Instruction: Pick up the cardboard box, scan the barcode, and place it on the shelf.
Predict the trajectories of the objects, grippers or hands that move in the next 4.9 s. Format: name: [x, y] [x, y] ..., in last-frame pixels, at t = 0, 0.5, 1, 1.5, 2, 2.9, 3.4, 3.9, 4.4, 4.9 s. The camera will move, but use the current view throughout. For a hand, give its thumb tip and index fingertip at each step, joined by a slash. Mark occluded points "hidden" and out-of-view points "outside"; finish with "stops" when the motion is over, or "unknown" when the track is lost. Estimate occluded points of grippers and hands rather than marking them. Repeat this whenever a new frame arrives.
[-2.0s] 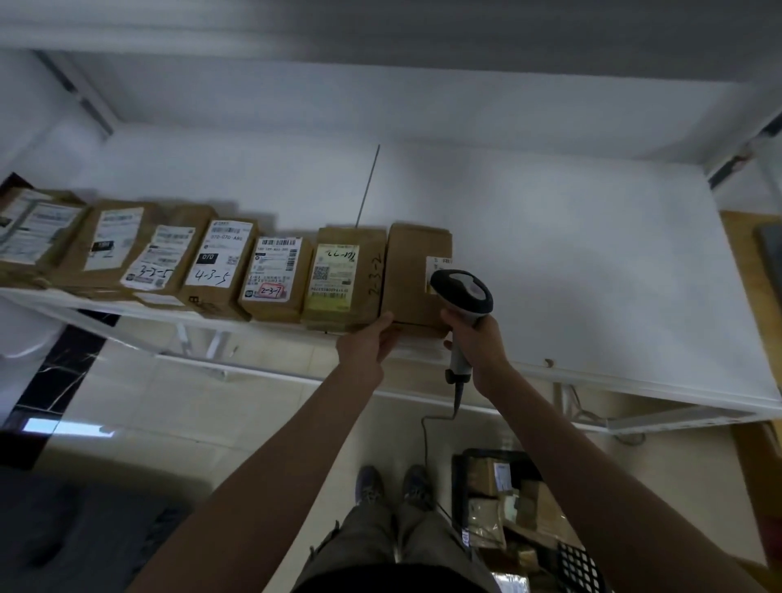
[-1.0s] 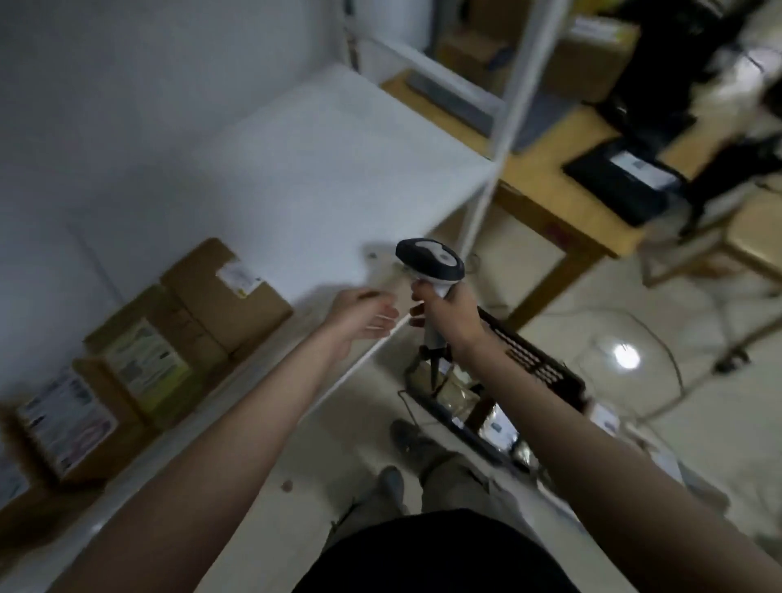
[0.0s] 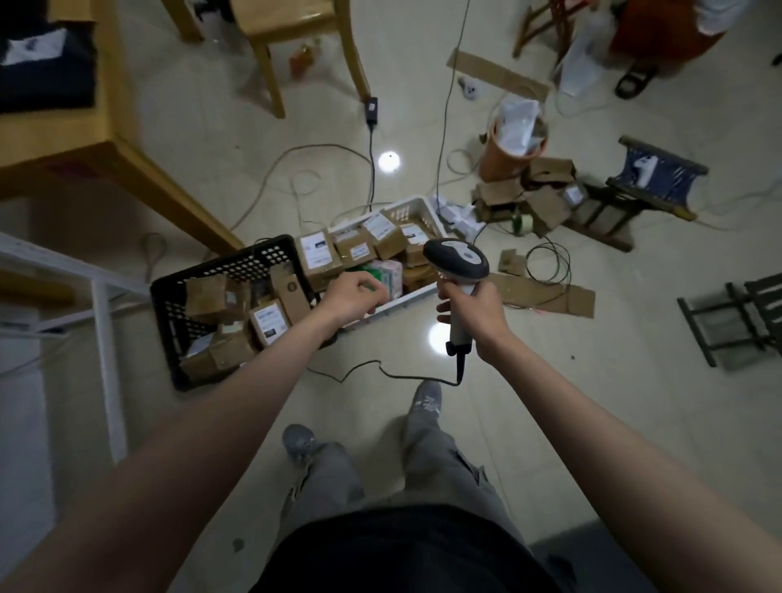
handheld barcode scanner: [458, 274] [511, 204] [482, 179] [427, 203] [406, 218] [449, 208] [445, 167] [378, 205] [273, 490] outside
cardboard box with large white label: [382, 234] [382, 234] [382, 234] [382, 234] [383, 231] [418, 222] [408, 200] [330, 270] outside hidden
left hand: [387, 295]/[389, 299] [442, 237]/[442, 238] [430, 217]/[433, 220] [395, 232]/[396, 233] [381, 234]/[386, 245] [416, 223]/[416, 226] [414, 208]/[413, 213] [366, 299]/[367, 295] outside outside
right hand: [442, 284]/[442, 286] [503, 216]/[501, 220] [477, 187]/[476, 192] [423, 211]/[425, 211] [403, 227]/[405, 222] [445, 218]/[443, 218] [443, 180]/[438, 175] [383, 229]/[373, 233] [313, 518]/[279, 561] outside

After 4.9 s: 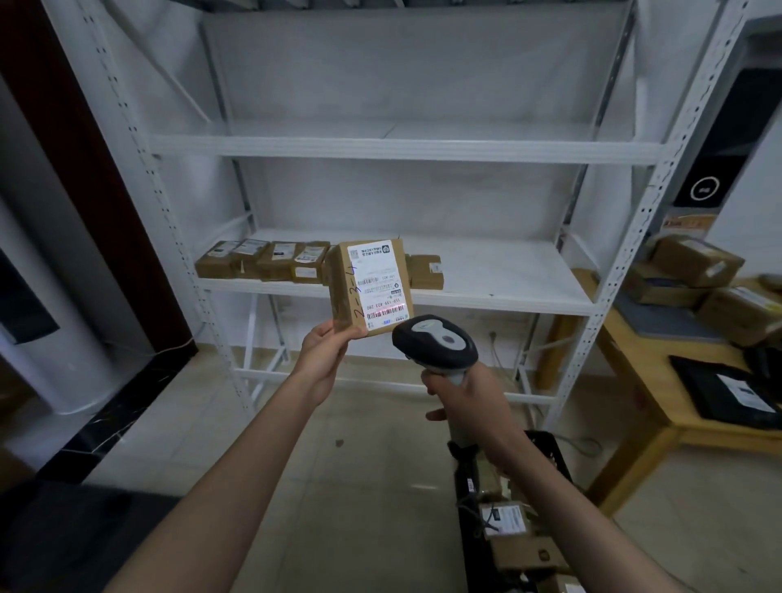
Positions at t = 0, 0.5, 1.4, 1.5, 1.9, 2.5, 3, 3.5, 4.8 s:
handheld barcode scanner: [439, 355] [482, 332] [460, 266] [465, 264] [488, 253] [489, 257] [485, 260] [499, 261] [502, 589]
cardboard box with large white label: [371, 285] [394, 276] [426, 260] [433, 258] [457, 247] [463, 254] [460, 260] [463, 251] hidden
left hand: [366, 333]/[363, 318] [386, 320]/[384, 311] [415, 271]/[415, 275] [421, 264]/[419, 272] [449, 254]/[445, 259] [459, 262]/[453, 267] [454, 269]/[449, 268] [470, 244]/[467, 246] [500, 517]/[496, 514]
right hand: [425, 378]/[425, 363] [466, 345]/[469, 333] [448, 267]/[451, 262] [452, 264]/[457, 262] [476, 254]/[479, 254] [481, 258]/[482, 259] [477, 263]/[478, 262] [490, 262]/[493, 263] [495, 560]/[493, 573]

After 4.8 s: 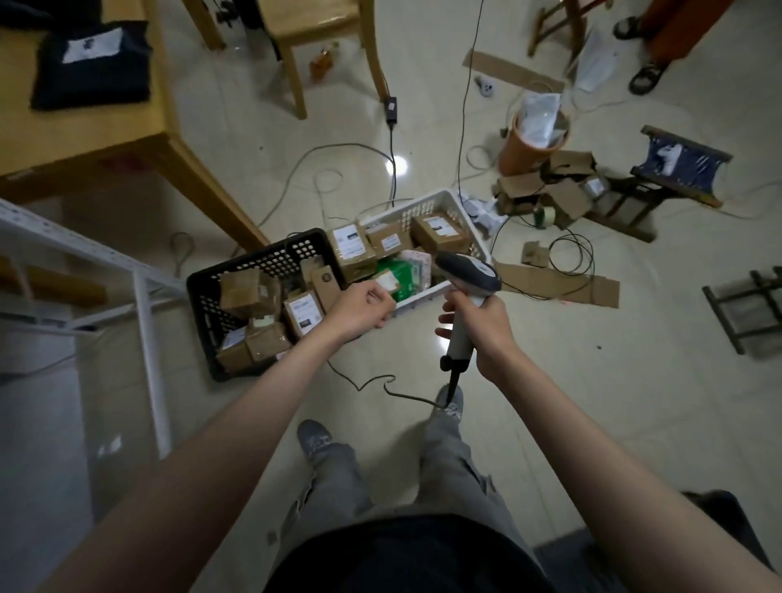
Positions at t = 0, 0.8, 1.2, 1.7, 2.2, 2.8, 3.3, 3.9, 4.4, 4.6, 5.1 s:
handheld barcode scanner: [467, 286] [552, 176] [528, 157] [472, 205] [459, 220] [469, 210] [486, 166] [436, 138] [315, 303] [298, 339] [234, 320]
larger cardboard box with red-printed tape: [439, 232] [439, 232] [439, 232] [439, 232] [437, 228] [439, 220] [441, 192] [403, 198] [298, 381] [279, 433] [202, 498]
left hand: [392, 300]/[391, 305] [486, 201]/[485, 207] [467, 189]/[469, 193] [448, 215]/[444, 224] [441, 223]/[427, 240] [442, 224]/[428, 231] [442, 202]/[425, 209] [430, 219]/[388, 239] [360, 392]/[296, 448] [353, 434]/[287, 522] [312, 474]/outside
right hand: [447, 296]/[449, 298] [540, 183]/[537, 189] [520, 167]/[519, 169] [466, 208]/[465, 208] [456, 225]/[455, 225] [463, 217]/[463, 216] [486, 179]/[482, 182] [444, 156]/[434, 158] [347, 317]/[336, 321] [335, 356]/[312, 364] [274, 348]/[259, 354]

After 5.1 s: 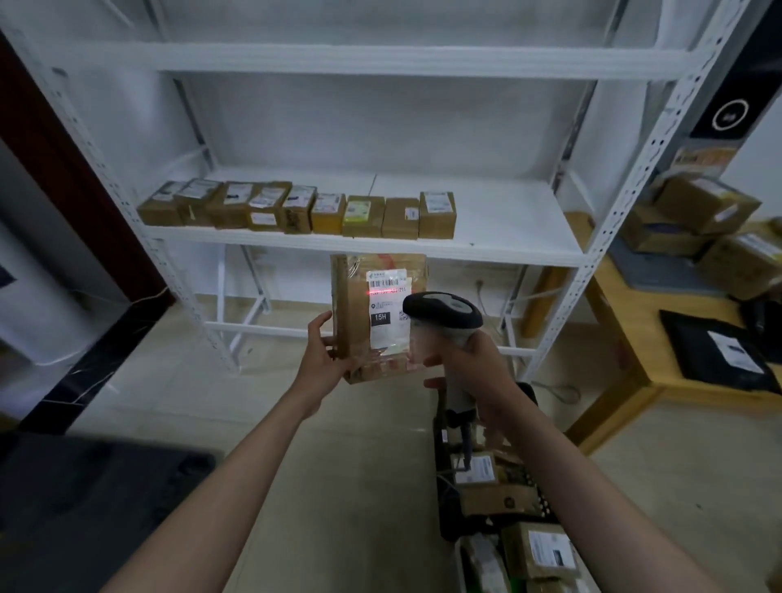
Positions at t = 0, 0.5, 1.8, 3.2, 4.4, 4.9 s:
handheld barcode scanner: [446, 325] [468, 271] [529, 195] [522, 211] outside outside
larger cardboard box with red-printed tape: [380, 314] [394, 263] [489, 187] [480, 194] hidden hidden
left hand: [365, 359]/[334, 314] [372, 297]/[351, 273] [481, 204]/[479, 202] [480, 214]/[478, 202] [535, 564]/[535, 555] [533, 562]/[534, 545]
right hand: [429, 339]/[428, 331] [449, 278]/[453, 264] [514, 194]/[524, 196] [510, 214]/[515, 209] outside outside

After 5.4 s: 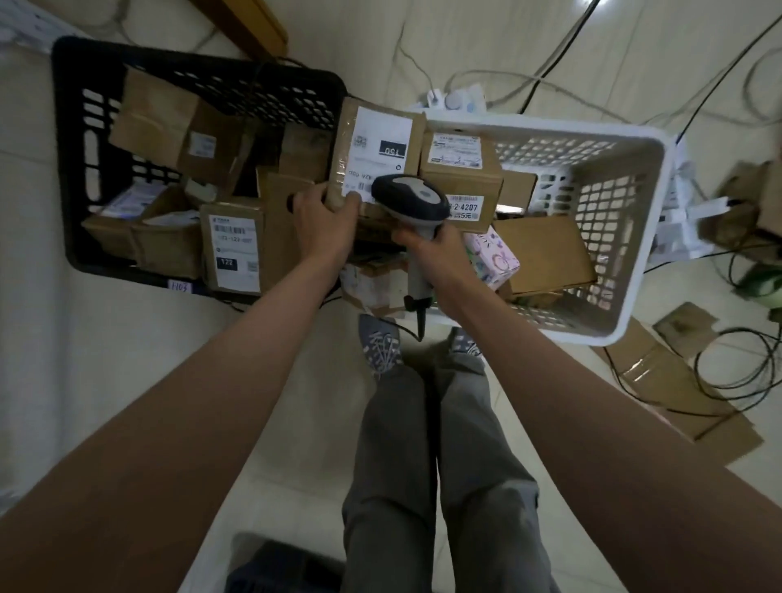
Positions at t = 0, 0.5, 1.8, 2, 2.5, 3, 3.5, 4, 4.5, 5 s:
handheld barcode scanner: [413, 214] [411, 244] hidden hidden hidden hidden hidden hidden hidden hidden
cardboard box with white and black 150 label: [375, 159] [349, 178] hidden hidden hidden hidden hidden hidden hidden hidden
left hand: [352, 191]/[339, 188] [342, 205]/[303, 215] unknown
right hand: [398, 234]/[405, 214] [389, 269]/[396, 243] unknown

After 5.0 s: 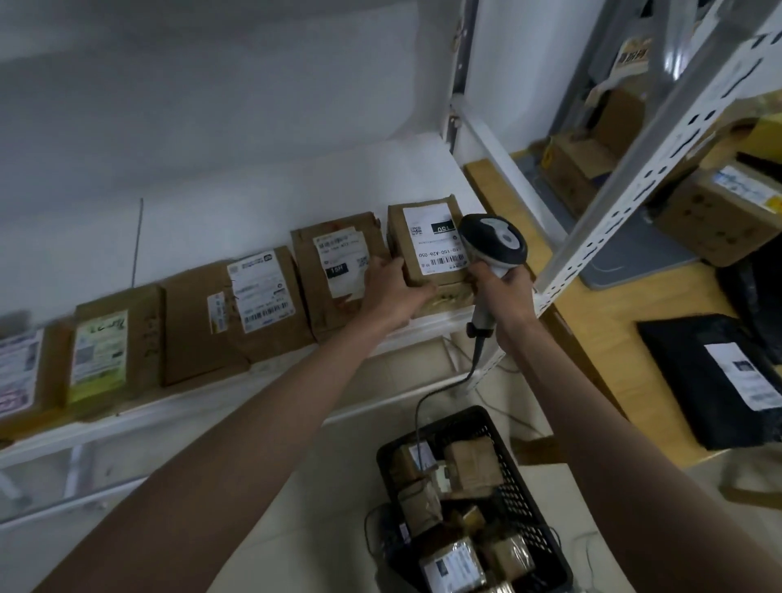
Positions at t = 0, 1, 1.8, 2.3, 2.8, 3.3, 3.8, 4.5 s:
handheld barcode scanner: [491, 254] [466, 549] outside outside outside outside outside outside
left hand: [437, 285]/[420, 268] [379, 560]/[372, 524] outside outside outside outside outside outside
right hand: [472, 262]/[481, 252] [435, 572]/[447, 536] outside outside outside outside outside outside

